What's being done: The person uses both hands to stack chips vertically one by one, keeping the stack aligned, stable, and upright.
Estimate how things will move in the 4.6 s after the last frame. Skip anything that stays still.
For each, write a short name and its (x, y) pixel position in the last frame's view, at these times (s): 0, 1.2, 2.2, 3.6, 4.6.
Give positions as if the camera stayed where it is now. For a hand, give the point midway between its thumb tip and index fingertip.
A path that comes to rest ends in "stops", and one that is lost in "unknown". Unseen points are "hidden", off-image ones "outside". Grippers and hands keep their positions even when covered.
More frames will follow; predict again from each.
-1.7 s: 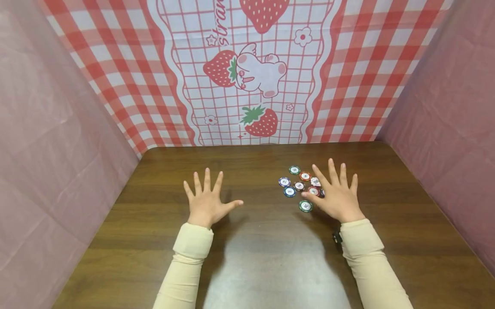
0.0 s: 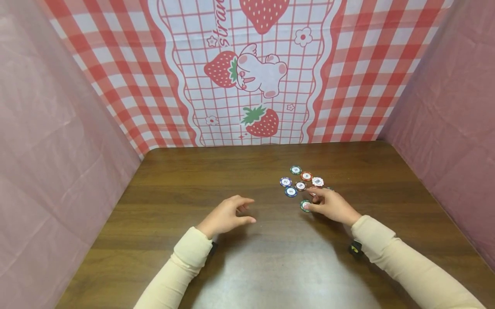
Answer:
green poker chip: (306, 206) (307, 206) (287, 208) (265, 224) (263, 226)
left hand: (260, 210) (263, 219) (265, 220) (266, 224) (266, 225)
right hand: (309, 198) (310, 208) (290, 209) (268, 224) (267, 225)

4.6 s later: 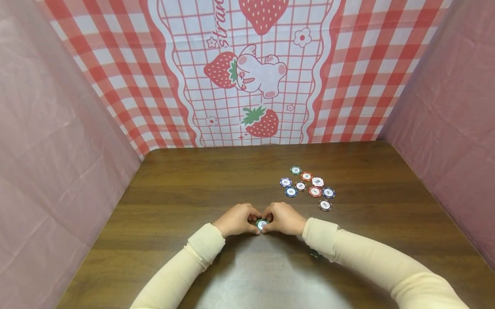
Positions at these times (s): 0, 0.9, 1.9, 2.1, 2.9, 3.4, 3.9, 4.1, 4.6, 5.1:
black poker chip: (326, 205) (326, 205) (326, 205) (326, 205) (325, 204) (323, 206) (323, 206) (322, 203) (315, 200) (305, 199)
right hand: (267, 225) (294, 202) (327, 199) (329, 201) (326, 205) (325, 206) (326, 206) (325, 204) (319, 200) (307, 200)

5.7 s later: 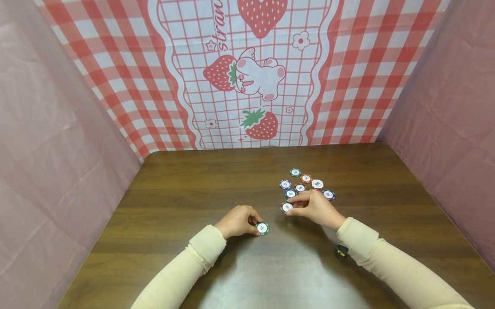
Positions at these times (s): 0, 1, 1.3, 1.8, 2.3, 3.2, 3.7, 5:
black poker chip: (287, 207) (267, 223) (267, 226) (266, 227) stops
right hand: (291, 208) (270, 223) (269, 226) (269, 228) (268, 228) (266, 227) (267, 228) (311, 188)

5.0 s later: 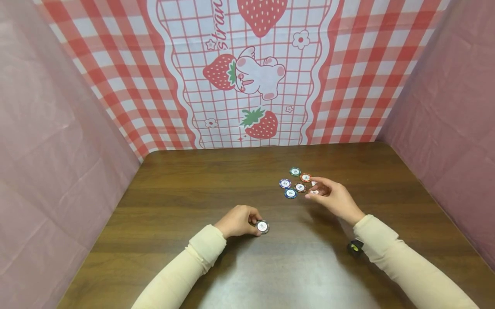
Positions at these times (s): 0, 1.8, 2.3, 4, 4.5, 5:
blue poker chip: (328, 194) (328, 194) (327, 193) (329, 185) (321, 180) (305, 185)
right hand: (311, 187) (332, 190) (330, 192) (332, 185) (325, 181) (309, 186)

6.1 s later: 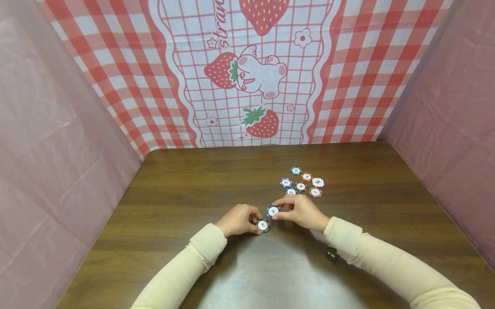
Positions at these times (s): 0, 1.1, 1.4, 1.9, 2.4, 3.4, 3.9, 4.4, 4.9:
blue poker chip: (273, 211) (268, 223) (267, 224) stops
right hand: (277, 212) (271, 224) (269, 225) (267, 226) (267, 225) (268, 220) (282, 195) (306, 180) (319, 180)

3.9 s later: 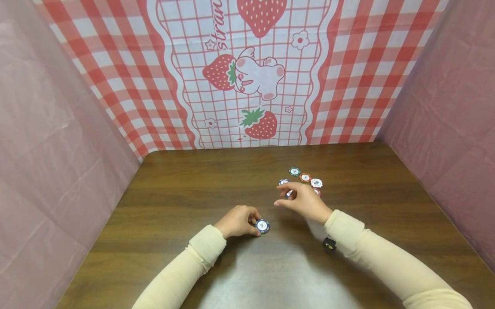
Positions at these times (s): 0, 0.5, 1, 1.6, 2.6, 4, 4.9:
right hand: (280, 196) (305, 181) (318, 180) (320, 187) (318, 192) (316, 195) (316, 188)

